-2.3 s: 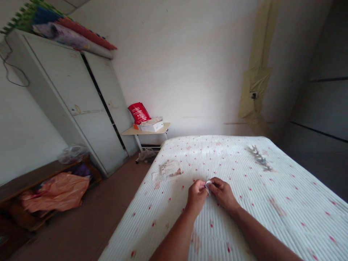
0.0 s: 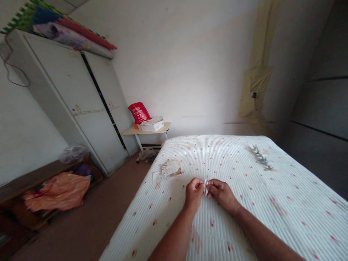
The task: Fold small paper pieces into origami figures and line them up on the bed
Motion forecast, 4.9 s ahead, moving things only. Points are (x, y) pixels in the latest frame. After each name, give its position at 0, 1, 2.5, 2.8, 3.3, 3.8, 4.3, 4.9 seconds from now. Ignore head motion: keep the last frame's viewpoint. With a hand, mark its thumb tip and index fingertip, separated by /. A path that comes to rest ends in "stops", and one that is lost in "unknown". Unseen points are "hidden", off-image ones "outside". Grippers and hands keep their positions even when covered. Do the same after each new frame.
small white folded paper: (206, 187) (209, 192) stops
left hand: (206, 184)/(204, 187) (207, 191)/(207, 191) (205, 195)/(207, 178) (201, 198)/(205, 179) (204, 199)/(209, 201) (207, 202)/(213, 195) stops
right hand: (207, 185)/(205, 190) (210, 184)/(210, 190) (213, 187)/(213, 190) (212, 187)/(213, 190) (212, 186)/(212, 190) (212, 184)/(211, 184) (213, 189)/(210, 190) (212, 190)/(211, 190)

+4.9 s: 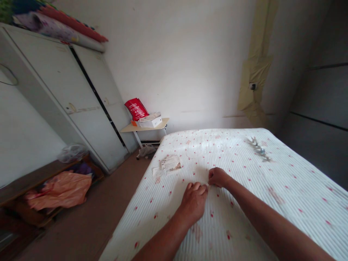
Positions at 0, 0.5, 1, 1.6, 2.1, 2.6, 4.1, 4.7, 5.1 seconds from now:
left hand: (206, 195)/(212, 188) (207, 196)/(213, 190) (206, 196)/(211, 192) (202, 199)/(208, 195) (200, 184)/(200, 183) (203, 187)/(200, 184) (201, 193)/(199, 186) (204, 188)/(200, 186) (203, 187)/(200, 185)

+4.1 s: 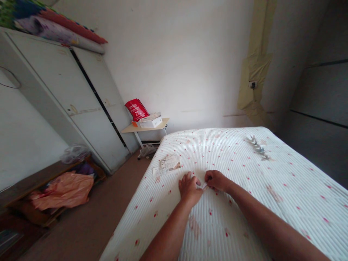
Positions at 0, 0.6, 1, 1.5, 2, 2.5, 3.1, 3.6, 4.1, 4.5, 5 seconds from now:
left hand: (200, 192)/(199, 186) (203, 187)/(199, 185) (202, 186)/(199, 185) (203, 187)/(199, 185) (202, 186)/(199, 185) (202, 187)/(199, 185) (205, 185)/(199, 185) (201, 187)/(199, 185) (194, 192)/(197, 187) (205, 187)/(203, 182) (203, 186)/(204, 185)
right hand: (211, 184)/(206, 183) (208, 183)/(206, 183) (207, 180)/(207, 181) (208, 184)/(207, 184) (211, 182)/(210, 181) (210, 186)/(211, 184) (214, 180)/(214, 181) stops

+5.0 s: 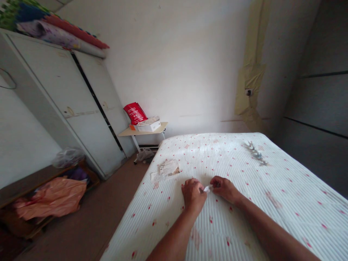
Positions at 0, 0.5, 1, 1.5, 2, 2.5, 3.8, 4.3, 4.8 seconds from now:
small white folded paper: (208, 188) (209, 181) (208, 185) stops
left hand: (203, 192)/(203, 191) (207, 187)/(206, 188) (207, 189)/(205, 190) (207, 189)/(204, 191) (207, 189)/(204, 191) (210, 191)/(206, 193) (209, 190)/(209, 194) (209, 189)/(210, 194) (208, 188)/(206, 182)
right hand: (217, 191)/(212, 187) (212, 183)/(215, 182) (210, 186)/(212, 188) (212, 187)/(210, 189) (212, 186)/(211, 189) (211, 185)/(212, 176) (211, 186)/(212, 180) (211, 185)/(211, 180) (215, 180)/(216, 179)

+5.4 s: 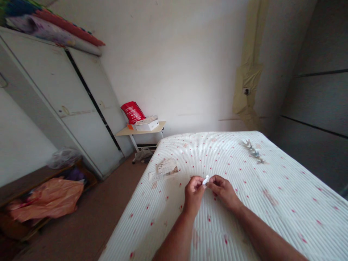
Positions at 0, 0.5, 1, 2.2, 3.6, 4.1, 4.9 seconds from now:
small white folded paper: (206, 181) (207, 182) (204, 182) (203, 185) (206, 187) stops
right hand: (207, 182)/(212, 187) (208, 183)/(212, 188) (207, 186)/(209, 184) (210, 187)/(204, 184) (208, 188)/(209, 189) (209, 189)/(207, 189) (208, 188)/(209, 191)

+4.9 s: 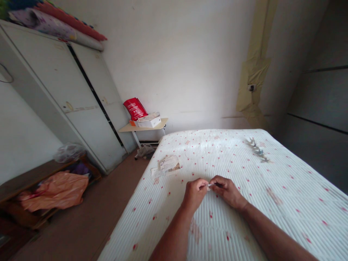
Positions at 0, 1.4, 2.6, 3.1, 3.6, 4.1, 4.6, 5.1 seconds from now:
small white folded paper: (209, 186) (207, 189) (205, 188) (204, 190) (204, 190) (207, 189) (206, 188) (209, 184)
left hand: (207, 188)/(210, 185) (203, 188)/(203, 188) (204, 189)/(203, 188) (199, 188)/(201, 188) (196, 189)/(201, 188) (202, 189)/(202, 187) (203, 189)/(204, 188) (203, 187)/(205, 187)

